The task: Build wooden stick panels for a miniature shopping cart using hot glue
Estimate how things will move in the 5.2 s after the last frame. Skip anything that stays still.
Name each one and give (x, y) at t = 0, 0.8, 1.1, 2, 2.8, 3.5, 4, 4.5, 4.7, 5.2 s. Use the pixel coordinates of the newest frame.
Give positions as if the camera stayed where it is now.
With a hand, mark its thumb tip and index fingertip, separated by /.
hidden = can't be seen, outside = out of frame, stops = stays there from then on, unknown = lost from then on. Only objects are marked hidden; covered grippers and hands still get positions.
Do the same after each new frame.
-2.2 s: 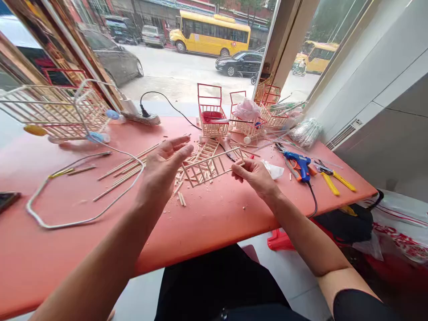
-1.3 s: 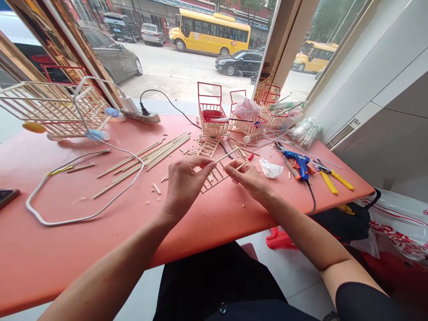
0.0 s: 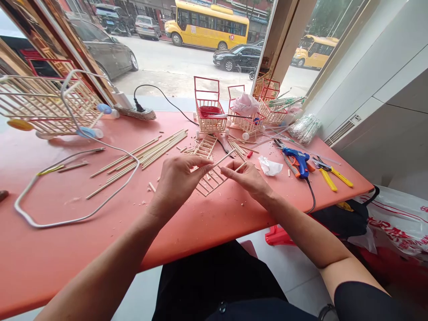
left hand: (212, 165)/(214, 164) (213, 167)/(213, 166) (212, 166)/(212, 166) (214, 168)/(213, 168) (217, 167)/(213, 171) (220, 171)/(214, 178) (222, 172)/(214, 174) (221, 171)/(214, 175) (223, 167)/(214, 173) (224, 172)/(215, 174)
right hand: (217, 170)/(226, 175) (223, 163)/(228, 173) (223, 162)/(229, 174) (220, 167)/(233, 176) (221, 165)/(224, 176) (218, 170)/(224, 177) (222, 166)/(230, 176) (219, 170)/(232, 179) (222, 166)/(230, 177) (218, 172)/(228, 180)

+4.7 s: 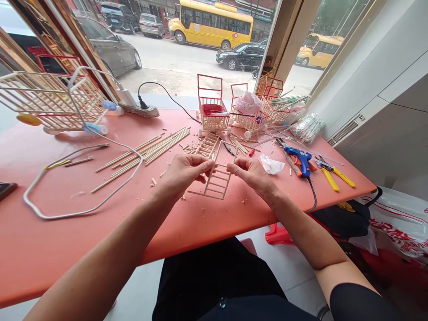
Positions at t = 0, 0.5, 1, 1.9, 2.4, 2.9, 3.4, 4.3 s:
ladder-shaped wooden stick panel: (220, 175) (219, 178) (215, 195) stops
short wooden stick: hidden hidden hidden hidden hidden (224, 168) (227, 179) (228, 188)
left hand: (225, 164)/(216, 170) (226, 169)/(217, 171) (224, 185)/(219, 190) (202, 171)/(204, 173) (198, 169)/(199, 173) (228, 170)/(223, 174) (224, 170)/(220, 175) (208, 168)/(207, 172)
right hand: (224, 163)/(232, 175) (220, 169)/(230, 177) (230, 165)/(232, 169) (237, 163)/(237, 169) (233, 165)/(233, 171) (221, 168)/(225, 172) (224, 175)/(228, 181) (230, 185)/(235, 192)

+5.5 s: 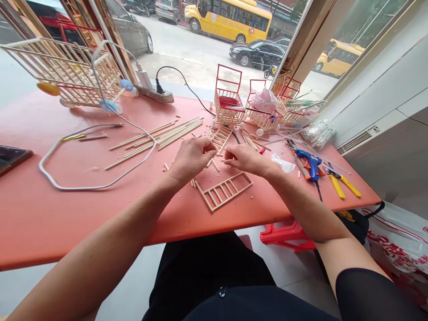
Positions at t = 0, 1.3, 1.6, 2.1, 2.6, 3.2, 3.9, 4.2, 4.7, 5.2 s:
short wooden stick: (223, 160) (230, 166) (240, 179) (238, 182) (238, 183) (238, 183) (234, 155) (230, 150) (229, 149) (227, 146)
left hand: (214, 153)/(215, 155) (224, 157)/(227, 161) (222, 159)/(224, 162) (221, 160)/(222, 163) (220, 159)/(221, 163) (220, 158)/(220, 162) (236, 157)/(233, 155) (237, 159)/(233, 157) (233, 155)/(227, 150) (232, 152)/(225, 153)
right hand: (226, 162)/(226, 162) (231, 168)/(231, 170) (244, 178)/(248, 184) (241, 182)/(247, 186) (240, 182)/(246, 187) (240, 182)/(245, 188) (233, 154)/(237, 161) (227, 147)/(230, 162) (318, 161)/(316, 170) (313, 156)/(314, 167)

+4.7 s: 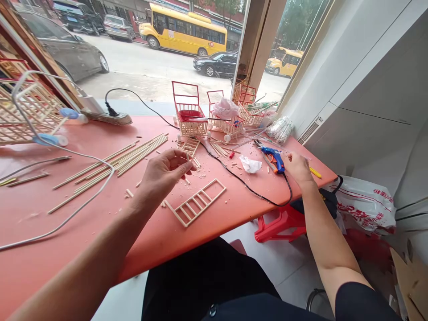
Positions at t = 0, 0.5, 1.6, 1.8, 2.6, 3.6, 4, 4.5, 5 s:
short wooden stick: (191, 159) (189, 157) (179, 144) (182, 146) (183, 150) (184, 149) (183, 149) (183, 148) (169, 143)
blue hot glue gun: (275, 157) (278, 150) (219, 136) (219, 139) (218, 144) (219, 145) (221, 144) (220, 145) (224, 141)
left hand: (196, 164)/(190, 161) (194, 161)/(189, 163) (179, 149)/(182, 151) (182, 152)/(185, 154) (185, 153)/(185, 157) (185, 154)/(185, 155) (184, 152)/(186, 153) (185, 152)/(188, 152) (174, 148)/(166, 144)
right hand: (281, 152)/(282, 161) (276, 149)/(279, 159) (216, 145)/(217, 148) (218, 148)/(218, 155) (216, 152)/(221, 162) (217, 153)/(220, 162) (219, 152)/(220, 162) (218, 153)/(220, 163) (220, 149)/(222, 158)

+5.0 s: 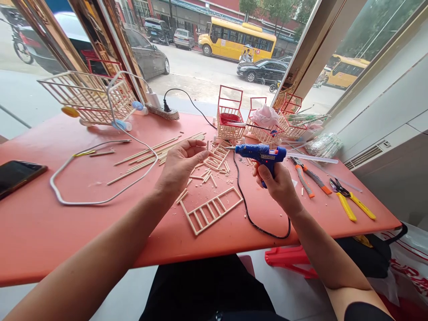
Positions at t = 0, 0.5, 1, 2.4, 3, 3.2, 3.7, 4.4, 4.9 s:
short wooden stick: (208, 146) (210, 147) (214, 148) (219, 156) stops
blue hot glue gun: (265, 156) (264, 157) (265, 157) (257, 161) stops
left hand: (211, 152)/(204, 147) (209, 151)/(207, 148) (216, 152)/(213, 147) (220, 159)/(217, 159) (220, 160)/(215, 161) (221, 161)/(216, 162) (221, 160)/(212, 164) (222, 160)/(213, 164) (221, 161)/(217, 162)
right hand: (258, 164)/(255, 172) (258, 165)/(254, 172) (259, 165)/(254, 174) (251, 169)/(252, 177) (251, 169)/(252, 177) (250, 170)/(253, 178) (250, 170)/(255, 179) stops

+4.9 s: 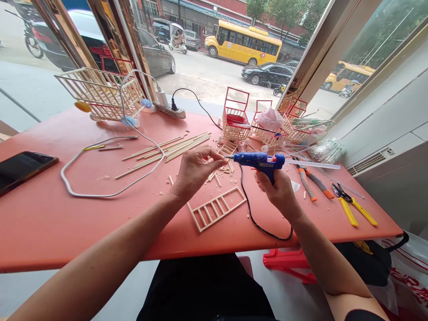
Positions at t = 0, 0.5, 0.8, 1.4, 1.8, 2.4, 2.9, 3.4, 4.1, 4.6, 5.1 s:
short wooden stick: (227, 157) (225, 158) (226, 157) (226, 158) (226, 159) (223, 157) (226, 164) (230, 167) (236, 172) (237, 176) (244, 173)
blue hot glue gun: (263, 163) (263, 164) (264, 164) (262, 165) (263, 165) (303, 155) (328, 185) stops
left hand: (228, 161)/(224, 162) (226, 160)/(221, 162) (226, 161)/(221, 162) (227, 161)/(222, 163) (229, 164)/(224, 165) (226, 159)/(221, 159) (233, 168)/(226, 166) (235, 173)/(228, 170) (244, 176)/(233, 176) (244, 180)/(233, 178) (226, 191)/(221, 192)
right hand: (256, 171)/(261, 181) (256, 172)/(261, 183) (256, 171)/(262, 180) (256, 173)/(259, 180) (255, 172)/(259, 179) (310, 159)/(294, 168) (329, 173)/(325, 187) unknown

